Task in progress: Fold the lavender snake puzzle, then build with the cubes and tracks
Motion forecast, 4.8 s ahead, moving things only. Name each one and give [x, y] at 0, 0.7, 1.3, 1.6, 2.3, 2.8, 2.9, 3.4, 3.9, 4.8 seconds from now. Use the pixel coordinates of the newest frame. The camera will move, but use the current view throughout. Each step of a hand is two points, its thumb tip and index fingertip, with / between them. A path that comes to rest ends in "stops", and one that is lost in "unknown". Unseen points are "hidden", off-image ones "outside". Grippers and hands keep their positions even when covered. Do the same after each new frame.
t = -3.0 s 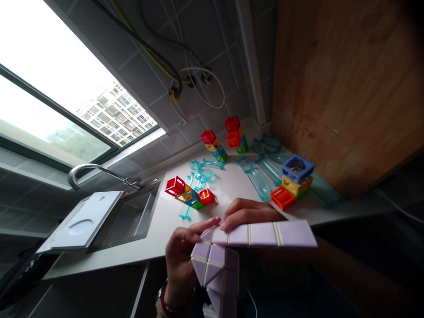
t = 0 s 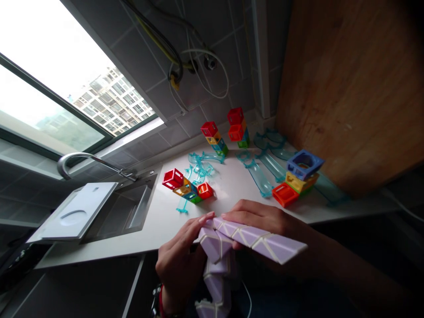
lavender snake puzzle: [222, 247] [225, 234] [224, 218] [225, 218] [229, 224] [227, 223] [227, 222] [224, 227] [220, 228] [225, 229]
left hand: [210, 238]/[209, 223] [219, 241]/[208, 206] [220, 234]/[208, 205] [222, 235]/[210, 206] [228, 247]/[215, 212] [233, 245]/[219, 216] [233, 245]/[219, 215] [241, 260]/[216, 208] [234, 246]/[209, 210] [234, 248]/[218, 207]
right hand: [238, 249]/[216, 226] [232, 256]/[214, 218] [232, 201]/[233, 209] [234, 201]/[228, 194] [233, 209]/[232, 205] [235, 216]/[230, 216] [238, 210]/[231, 205] [237, 203]/[235, 197] [240, 233]/[218, 211] [240, 220]/[224, 209]

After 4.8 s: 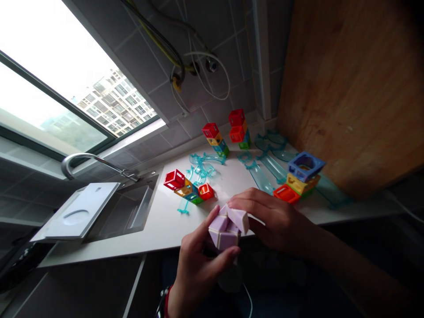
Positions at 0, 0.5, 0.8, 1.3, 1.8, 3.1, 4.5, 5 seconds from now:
lavender snake puzzle: [226, 230] [214, 223] [216, 223] [221, 228] [219, 231] [223, 223] [230, 224] [234, 235]
left hand: [235, 249]/[219, 208] [222, 242]/[200, 202] [223, 237]/[208, 211] [230, 240]/[211, 213] [234, 249]/[207, 213] [228, 237]/[212, 205] [240, 244]/[219, 209] [244, 259]/[225, 205]
right hand: [241, 221]/[225, 210] [243, 215]/[228, 196] [227, 233]/[220, 205] [231, 234]/[216, 208] [232, 237]/[214, 209] [237, 222]/[226, 211] [241, 228]/[236, 202] [244, 208]/[237, 206]

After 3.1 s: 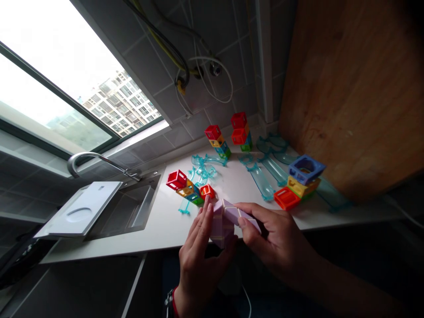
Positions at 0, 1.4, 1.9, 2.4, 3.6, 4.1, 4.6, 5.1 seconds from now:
lavender snake puzzle: [224, 223] [231, 224] [235, 235] [239, 240] [230, 232] [229, 223] [237, 237] [234, 228]
left hand: [228, 237]/[213, 205] [240, 244]/[220, 209] [244, 258]/[226, 205] [241, 265]/[228, 214] [237, 251]/[223, 211] [238, 240]/[218, 206] [227, 238]/[221, 209] [225, 224]/[220, 209]
right hand: [238, 222]/[227, 212] [242, 227]/[237, 202] [245, 208]/[238, 207] [243, 227]/[240, 215] [240, 224]/[232, 211] [238, 227]/[229, 206] [241, 220]/[228, 210] [236, 219]/[227, 208]

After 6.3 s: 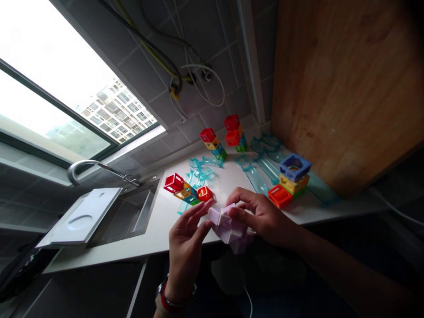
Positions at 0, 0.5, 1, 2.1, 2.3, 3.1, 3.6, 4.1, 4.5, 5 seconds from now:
lavender snake puzzle: [229, 226] [216, 208] [219, 209] [216, 202] [215, 203] [219, 209] [223, 207] [222, 200] stops
left hand: [210, 223]/[204, 206] [209, 219]/[210, 201] [212, 225]/[209, 201] [206, 223]/[203, 199] [203, 221]/[206, 199] [207, 215]/[211, 201] [216, 223]/[209, 202] [237, 248]/[209, 219] [201, 218]/[203, 198] [201, 212]/[208, 198]
right hand: [227, 211]/[226, 213] [227, 226]/[216, 215] [227, 240]/[221, 211] [224, 230]/[219, 216] [219, 233]/[219, 209] [229, 228]/[219, 221] [226, 226]/[233, 232] [228, 230]/[242, 241] [228, 221]/[235, 209] [227, 220]/[246, 214]

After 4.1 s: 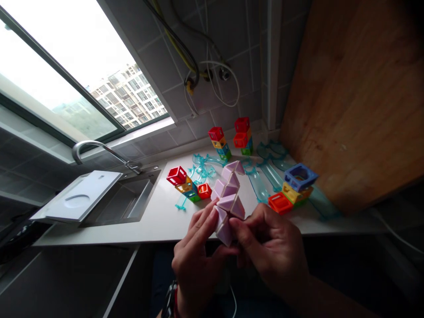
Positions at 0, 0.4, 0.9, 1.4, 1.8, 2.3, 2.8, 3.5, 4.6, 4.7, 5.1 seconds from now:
lavender snake puzzle: [227, 198] [226, 199] [228, 200] [205, 214] [209, 208] [225, 191] [215, 247] hidden outside outside outside
left hand: [236, 246]/[212, 214] [204, 212]/[206, 193] [204, 206]/[211, 194] [173, 195]/[193, 193] [157, 204]/[188, 186] [220, 233]/[216, 206] [179, 256]/[178, 234] unknown
right hand: [230, 227]/[242, 240] [231, 219]/[239, 208] [229, 218]/[248, 215] [230, 203]/[230, 200] [221, 206]/[212, 205] [223, 200]/[221, 198] [194, 257]/[205, 216] unknown

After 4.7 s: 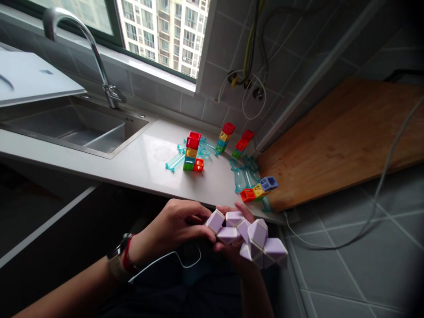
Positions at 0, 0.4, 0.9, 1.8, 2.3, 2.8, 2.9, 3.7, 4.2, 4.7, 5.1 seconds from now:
lavender snake puzzle: [248, 237] [243, 230] [230, 214] [238, 209] [238, 210] [240, 213] [241, 215] [233, 220] [230, 219] [220, 216] [217, 209]
left hand: [216, 239]/[215, 226] [213, 228]/[202, 223] [210, 218]/[208, 211] [217, 209]/[216, 184] [216, 208]/[221, 185] [215, 210]/[223, 183] [217, 211]/[224, 184] [218, 209]/[219, 191] [219, 210]/[220, 194] [219, 211]/[213, 200] [214, 200]/[210, 192]
right hand: [215, 249]/[236, 206] [213, 243]/[232, 203] [222, 223]/[221, 198] [226, 213]/[232, 195] [226, 213]/[235, 195] [224, 214]/[231, 194] [224, 213]/[233, 195] [227, 212]/[230, 198] [226, 214]/[233, 197] [228, 213]/[231, 199] [232, 213]/[220, 200]

